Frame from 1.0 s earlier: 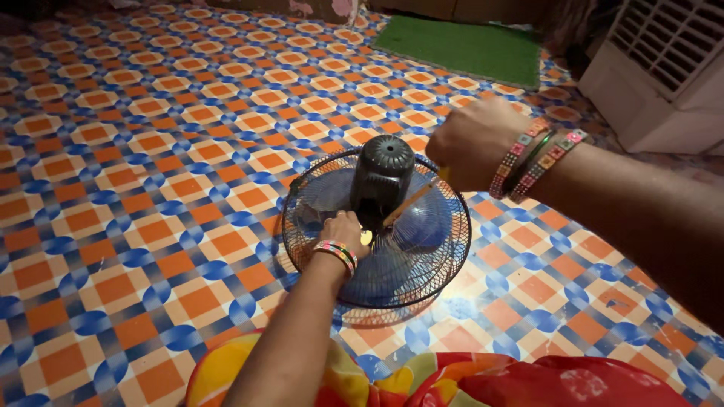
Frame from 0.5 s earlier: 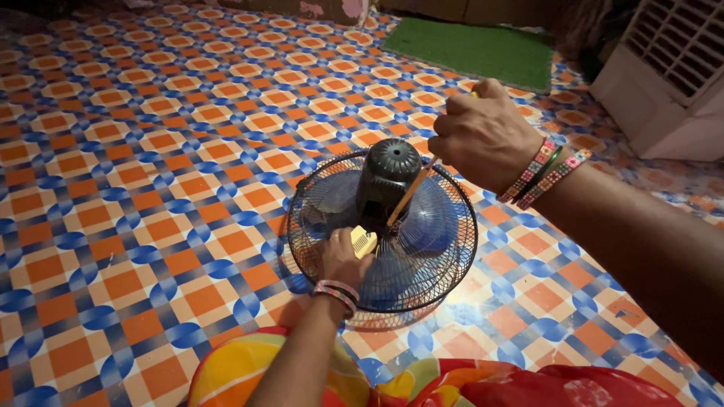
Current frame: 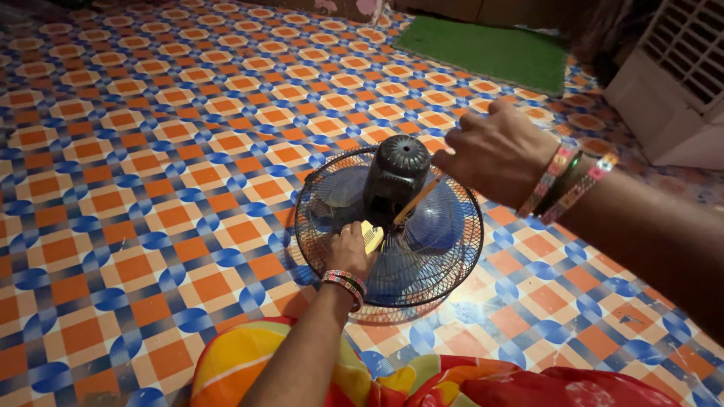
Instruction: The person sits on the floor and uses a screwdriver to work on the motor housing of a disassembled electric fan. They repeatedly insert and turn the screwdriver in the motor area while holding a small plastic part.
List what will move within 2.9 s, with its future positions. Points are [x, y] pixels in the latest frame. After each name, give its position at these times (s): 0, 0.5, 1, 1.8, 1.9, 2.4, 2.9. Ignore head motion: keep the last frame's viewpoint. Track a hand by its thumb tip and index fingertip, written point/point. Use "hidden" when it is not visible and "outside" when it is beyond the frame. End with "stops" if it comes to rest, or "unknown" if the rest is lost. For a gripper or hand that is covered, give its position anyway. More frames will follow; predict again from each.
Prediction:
long screwdriver with yellow handle: [434, 183] [426, 176] [448, 182] [458, 179] [460, 181] [456, 198] [452, 206]
right hand: [470, 175]/[451, 155] [462, 164]/[455, 146] [491, 166]/[491, 150] [503, 174]/[508, 166] [503, 173]/[513, 160] [489, 189]/[492, 180] [486, 203]/[507, 200]

